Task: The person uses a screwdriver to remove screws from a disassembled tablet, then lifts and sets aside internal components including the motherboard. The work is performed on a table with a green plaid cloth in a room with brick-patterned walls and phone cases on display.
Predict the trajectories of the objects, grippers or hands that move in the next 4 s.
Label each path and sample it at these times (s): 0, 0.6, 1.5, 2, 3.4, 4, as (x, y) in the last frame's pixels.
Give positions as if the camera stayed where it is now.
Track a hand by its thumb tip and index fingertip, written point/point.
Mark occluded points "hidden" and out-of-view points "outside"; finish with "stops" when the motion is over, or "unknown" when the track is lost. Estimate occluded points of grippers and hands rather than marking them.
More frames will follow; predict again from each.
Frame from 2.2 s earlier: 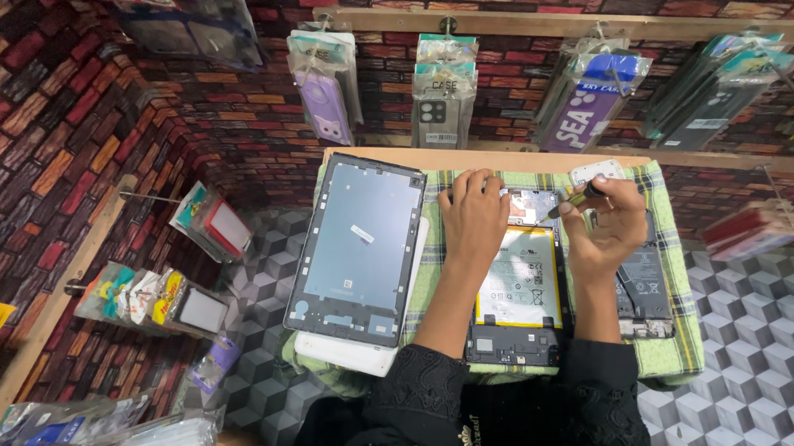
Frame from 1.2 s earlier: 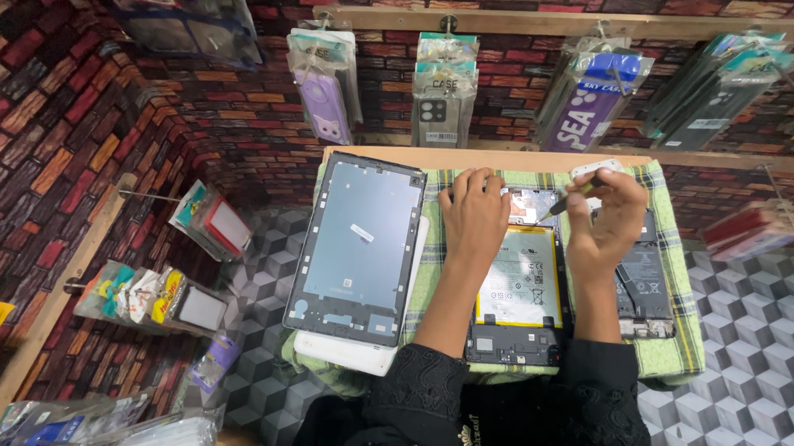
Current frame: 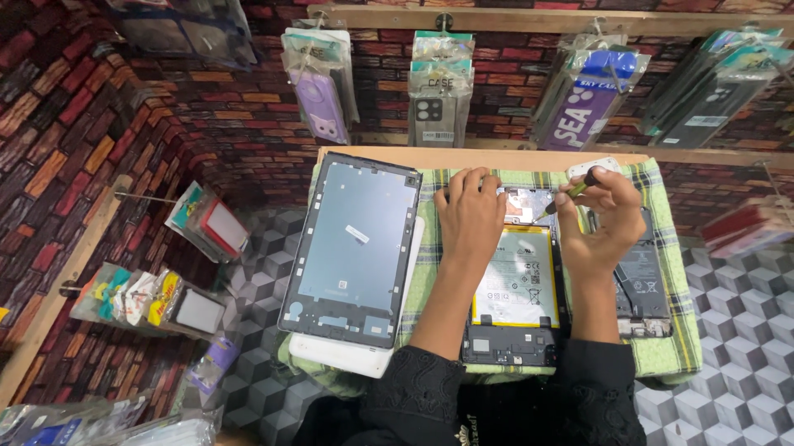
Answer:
black and yellow-green screwdriver: (567, 196) (573, 195) (566, 191) (600, 191) (596, 184) (597, 178)
left hand: (504, 198)/(496, 184) (505, 198)/(494, 182) (505, 198)/(498, 182) (528, 210)/(523, 207) (511, 202)/(507, 196) (516, 204)/(512, 200)
right hand: (561, 191)/(595, 170) (565, 199)/(603, 174) (557, 193)/(594, 166) (586, 187)/(648, 181) (583, 180)/(633, 168) (587, 178)/(632, 163)

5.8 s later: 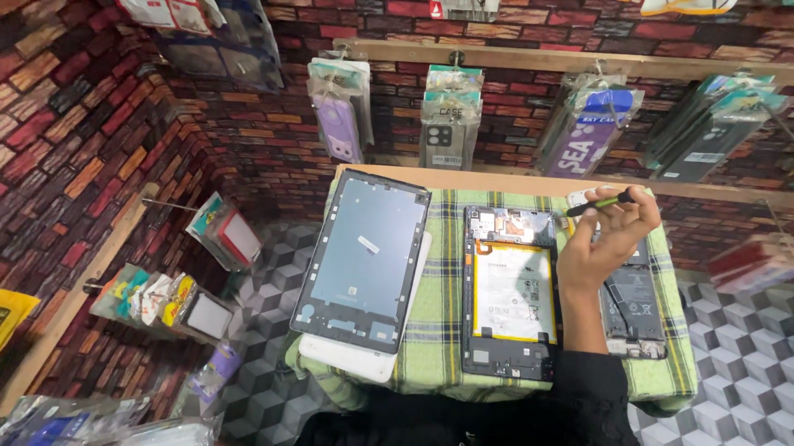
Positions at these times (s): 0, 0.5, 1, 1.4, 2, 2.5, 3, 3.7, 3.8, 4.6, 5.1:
black and yellow-green screwdriver: (593, 204) (593, 199) (600, 200) (604, 204) (603, 206) (598, 202) (606, 209) (610, 208) (608, 208) (573, 205) (550, 210)
right hand: (588, 208)/(625, 190) (585, 204)/(629, 185) (595, 207)/(640, 185) (598, 210)/(645, 188) (599, 213)/(644, 193) (588, 210)/(636, 187) (601, 213)/(649, 190) (598, 217)/(666, 200) (597, 217)/(664, 202) (563, 211)/(616, 189) (542, 219)/(589, 189)

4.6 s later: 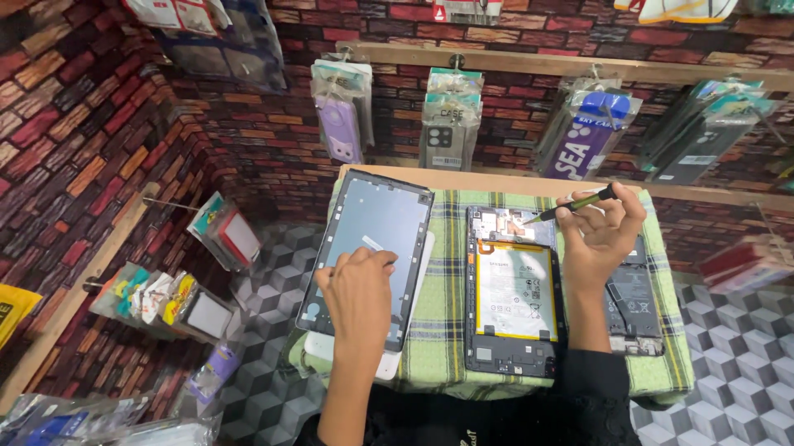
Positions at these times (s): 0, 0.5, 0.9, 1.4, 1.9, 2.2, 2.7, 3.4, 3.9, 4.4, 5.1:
black and yellow-green screwdriver: (571, 206) (548, 210) (543, 210) (532, 218) (527, 221) stops
left hand: (390, 264)/(392, 258) (473, 248)/(477, 239) (477, 230)/(482, 201) (482, 250)/(482, 206) (484, 248)/(483, 204) (486, 250)/(484, 206) (486, 250)/(484, 204) (483, 247)/(484, 205) (470, 220)/(478, 204) stops
right hand: (560, 211)/(612, 190) (540, 219)/(585, 189) (532, 216)/(587, 187) (520, 223)/(566, 194) (516, 229)/(557, 198) (515, 228)/(557, 198) (530, 228)/(559, 201) (534, 229)/(561, 207) (522, 228)/(558, 204) stops

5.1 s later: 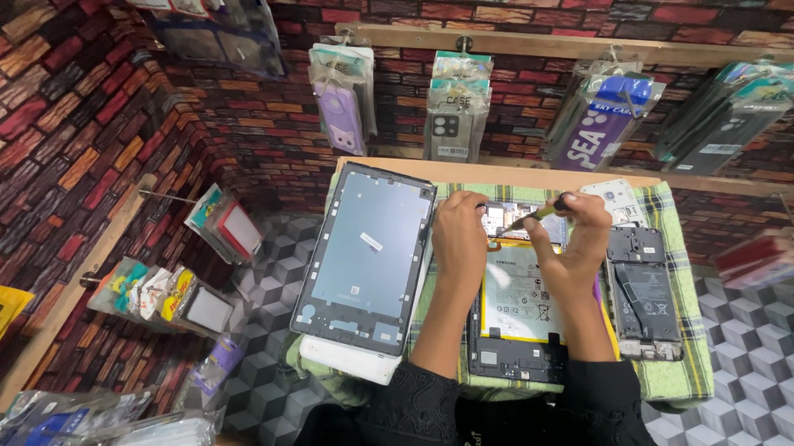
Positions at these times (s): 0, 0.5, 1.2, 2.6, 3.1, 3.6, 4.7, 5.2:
black and yellow-green screwdriver: (535, 216) (541, 215) (565, 200) (538, 198) (540, 198) (539, 176) (542, 192) (545, 192)
left hand: (479, 209)/(484, 199) (476, 215)/(490, 203) (496, 214)/(495, 207) (486, 226)/(486, 200) (490, 222)/(487, 200) (490, 240)/(488, 204) (489, 238)/(488, 204) (487, 231)/(488, 201)
right hand: (530, 223)/(570, 200) (532, 222)/(576, 199) (556, 203)/(609, 191) (532, 204)/(570, 185) (532, 206)/(570, 187) (537, 185)/(567, 148) (535, 202)/(573, 182) (543, 200)/(580, 177)

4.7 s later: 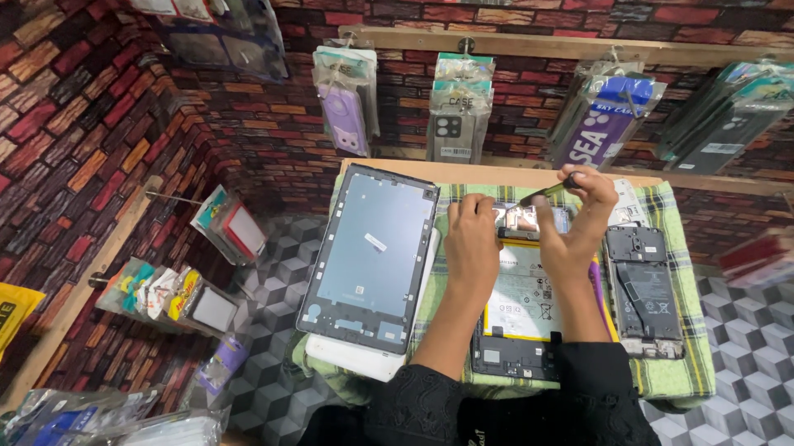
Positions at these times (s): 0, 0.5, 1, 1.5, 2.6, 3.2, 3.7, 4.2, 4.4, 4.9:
black and yellow-green screwdriver: (545, 192) (547, 192) (545, 192) (551, 192) (550, 191) (550, 188) (560, 189) (540, 196) (534, 198) (525, 201)
left hand: (492, 238)/(491, 204) (489, 230)/(490, 201) (490, 238)/(490, 204) (490, 236)/(490, 202) (487, 233)/(490, 201) (488, 234)/(491, 202) (499, 220)/(502, 201) (488, 235)/(492, 201) (482, 218)/(484, 194) (483, 209)/(483, 196)
right hand: (538, 201)/(575, 182) (545, 200)/(582, 177) (538, 198)/(578, 180) (541, 200)/(580, 179) (549, 198)/(582, 172) (547, 199)/(585, 173) (545, 195)/(600, 173) (529, 204)/(573, 173) (521, 209)/(564, 177) (515, 209)/(552, 181)

